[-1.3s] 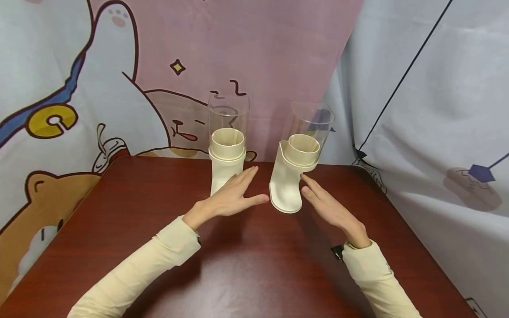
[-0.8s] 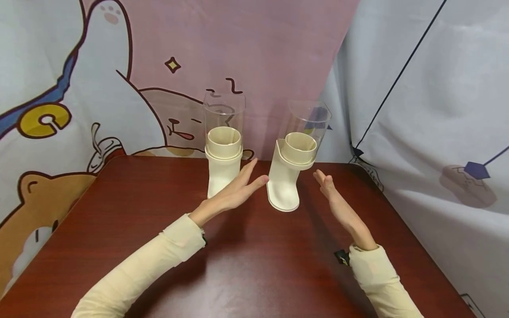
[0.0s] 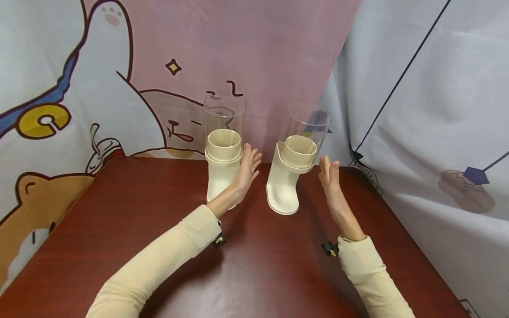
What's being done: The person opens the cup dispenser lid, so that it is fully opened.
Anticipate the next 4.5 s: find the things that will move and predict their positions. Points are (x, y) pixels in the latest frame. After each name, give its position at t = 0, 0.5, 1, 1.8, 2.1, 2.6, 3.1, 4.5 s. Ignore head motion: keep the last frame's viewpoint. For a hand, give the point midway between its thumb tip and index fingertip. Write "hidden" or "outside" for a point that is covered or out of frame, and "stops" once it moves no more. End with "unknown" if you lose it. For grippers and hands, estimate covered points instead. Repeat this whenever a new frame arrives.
cream cup dispenser base: (289, 172) (290, 171) (290, 172) (293, 175) (293, 174) (294, 175) (294, 174) (286, 186)
clear plastic dispenser cover: (305, 133) (304, 135) (304, 135) (306, 138) (306, 138) (309, 138) (312, 140) (305, 148)
left hand: (259, 146) (283, 141) (284, 142) (282, 154) (285, 164) (282, 157) (299, 177) (283, 184)
right hand: (336, 157) (329, 146) (327, 147) (330, 146) (328, 143) (332, 160) (329, 154) (325, 138)

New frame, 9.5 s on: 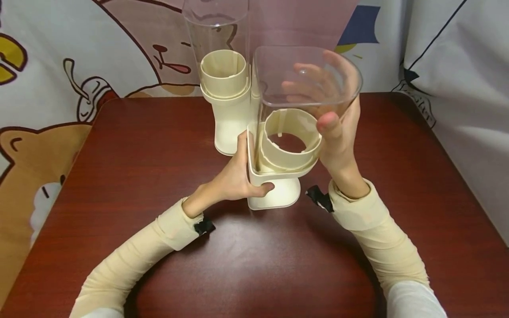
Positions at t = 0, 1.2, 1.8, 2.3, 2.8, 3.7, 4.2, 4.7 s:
clear plastic dispenser cover: (301, 101) (304, 100) (309, 96) (308, 96) (324, 91) (397, 65) (431, 53) (446, 49)
right hand: (331, 83) (338, 85) (350, 64) (348, 70) (386, 57) unknown

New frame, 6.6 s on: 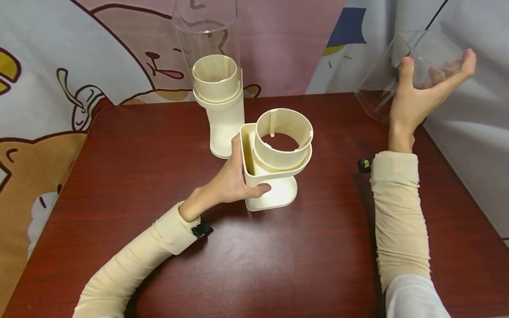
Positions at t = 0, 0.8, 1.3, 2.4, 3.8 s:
clear plastic dispenser cover: (408, 76) (379, 97) (373, 104) (371, 106) (371, 101)
right hand: (446, 55) (406, 69) (397, 75) (393, 78) (400, 52)

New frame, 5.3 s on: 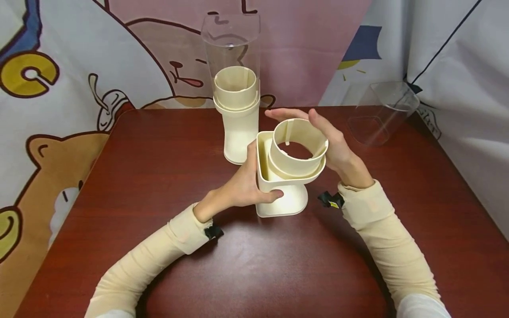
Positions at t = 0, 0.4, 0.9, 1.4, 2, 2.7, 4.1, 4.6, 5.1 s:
cream cup dispenser base: (289, 170) (291, 169) (291, 171) (290, 171) (287, 171) (286, 173) (311, 142) (325, 128) (334, 119)
left hand: (281, 166) (281, 165) (282, 166) (264, 158) (268, 141) (249, 136) (304, 104) (324, 90) (336, 80)
right hand: (294, 110) (293, 120) (293, 121) (289, 121) (313, 121) (311, 111) (336, 106) (355, 92) (367, 83)

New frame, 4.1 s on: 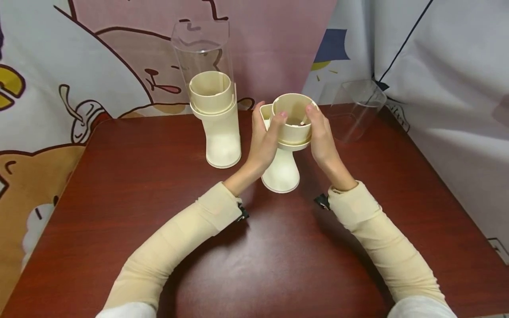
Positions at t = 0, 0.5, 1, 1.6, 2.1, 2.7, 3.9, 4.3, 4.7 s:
cream cup dispenser base: (286, 141) (299, 127) (307, 118) (314, 112) stops
left hand: (278, 105) (297, 91) (308, 81) (314, 76) (314, 74) (292, 87) (270, 133) (249, 148) (220, 148)
right hand: (308, 105) (326, 92) (336, 83) (341, 75) (346, 73) (371, 90) (321, 140) (304, 140) (287, 132)

